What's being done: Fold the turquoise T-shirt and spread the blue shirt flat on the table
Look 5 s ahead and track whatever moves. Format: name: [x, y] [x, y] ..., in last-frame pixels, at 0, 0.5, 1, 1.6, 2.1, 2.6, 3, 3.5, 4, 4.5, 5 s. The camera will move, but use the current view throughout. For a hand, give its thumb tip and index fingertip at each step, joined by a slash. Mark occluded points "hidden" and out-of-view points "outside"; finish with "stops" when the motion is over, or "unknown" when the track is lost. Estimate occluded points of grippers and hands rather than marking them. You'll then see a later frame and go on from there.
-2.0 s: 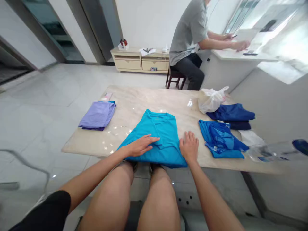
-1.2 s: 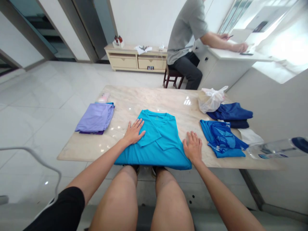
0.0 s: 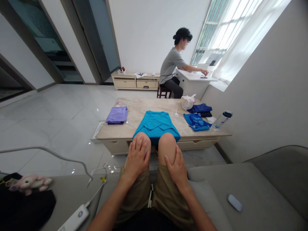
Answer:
turquoise T-shirt with white print: [156, 125] [156, 125] [156, 125] [156, 125] [159, 129] [158, 134] [158, 133] [155, 129] [154, 128] [154, 123] [153, 124]
left hand: [147, 151]/[148, 139] [141, 150]/[142, 138] [144, 148]/[145, 137] [141, 123]/[141, 119] [145, 123]/[141, 120] [148, 126]/[144, 127] [149, 124]/[147, 124] [144, 117]/[142, 118] [142, 116]/[142, 118] [141, 107]/[141, 107] [137, 110]/[139, 109]
right hand: [166, 156]/[177, 145] [166, 159]/[176, 146] [178, 155]/[187, 147] [180, 121]/[181, 118] [168, 122]/[171, 119] [166, 126]/[170, 127] [165, 123]/[167, 123] [164, 115]/[165, 115] [163, 116]/[160, 116] [162, 106]/[161, 106] [165, 110]/[163, 109]

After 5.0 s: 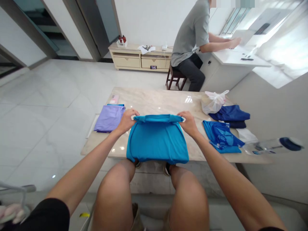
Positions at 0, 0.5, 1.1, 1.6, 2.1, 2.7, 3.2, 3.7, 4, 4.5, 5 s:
left hand: [136, 119]/[139, 118] [133, 154]/[137, 154] [127, 201]/[128, 180] [122, 209]/[122, 191] [121, 208]/[119, 190] [126, 200]/[127, 183] [123, 200]/[125, 184] [126, 202]/[128, 189] [127, 200]/[130, 185] stops
right hand: [179, 121]/[176, 119] [185, 159]/[182, 159] [178, 205]/[190, 185] [183, 226]/[199, 205] [187, 226]/[202, 205] [189, 210]/[201, 191] [185, 201]/[197, 184] [192, 206]/[204, 190] [191, 205]/[203, 189] stops

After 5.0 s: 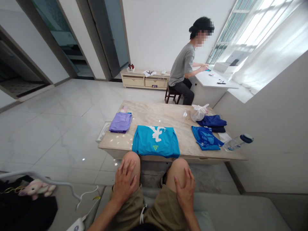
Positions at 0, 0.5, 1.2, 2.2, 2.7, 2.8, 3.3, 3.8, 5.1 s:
turquoise T-shirt with white print: [156, 141] [156, 141] [156, 141] [156, 141] [156, 141] [156, 141] [156, 141] [156, 141] [164, 139]
left hand: [132, 174]/[136, 162] [133, 174]/[136, 162] [133, 173]/[136, 161] [127, 179]/[129, 166] [123, 181]/[123, 169] [122, 183]/[122, 169] [152, 161]/[154, 162] [177, 150]/[171, 145] unknown
right hand: [176, 177]/[185, 168] [176, 177]/[185, 167] [176, 176]/[185, 167] [180, 178]/[189, 169] [176, 140]/[174, 140] [173, 134]/[172, 135] [179, 133]/[180, 135] [179, 134]/[181, 136] [181, 128]/[182, 132]

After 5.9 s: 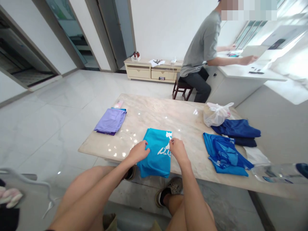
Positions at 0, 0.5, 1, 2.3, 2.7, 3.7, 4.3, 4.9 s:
turquoise T-shirt with white print: [156, 152] [157, 152] [157, 138] [129, 145] [105, 118] [107, 120] stops
right hand: [169, 140]/[168, 143] [168, 146]/[174, 150] [164, 132]/[165, 136] [134, 138]/[137, 138] [111, 111]/[116, 110] [170, 186]/[170, 188] [176, 199]/[174, 197] [172, 194]/[170, 195]

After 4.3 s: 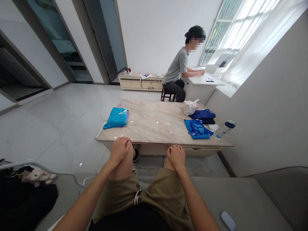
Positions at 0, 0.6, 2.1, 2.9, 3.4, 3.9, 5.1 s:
blue Yantai Marathon T-shirt: [198, 128] [198, 128] [197, 123] [148, 133] [150, 141] [153, 126] [151, 138]
left hand: [130, 142]/[131, 143] [129, 140]/[131, 142] [132, 138]/[134, 141] [147, 137]/[142, 121] [139, 122]/[138, 126] [127, 119]/[122, 118] unknown
right hand: [170, 148]/[169, 150] [167, 147]/[167, 150] [195, 113]/[194, 117] [147, 121]/[146, 125] [165, 115]/[165, 119] [184, 111]/[179, 110] [156, 117]/[153, 117]

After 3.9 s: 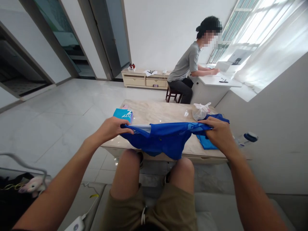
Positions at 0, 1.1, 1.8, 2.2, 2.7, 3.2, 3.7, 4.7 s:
blue Yantai Marathon T-shirt: [163, 139] [162, 156] [169, 138] [166, 151] [159, 140] [158, 148] [159, 147] [158, 130]
right hand: [204, 126]/[196, 123] [170, 133]/[166, 131] [195, 128]/[190, 121] [194, 138]/[184, 133] [201, 126]/[194, 124] [204, 139]/[197, 132] [213, 143]/[206, 134] [183, 117]/[185, 114]

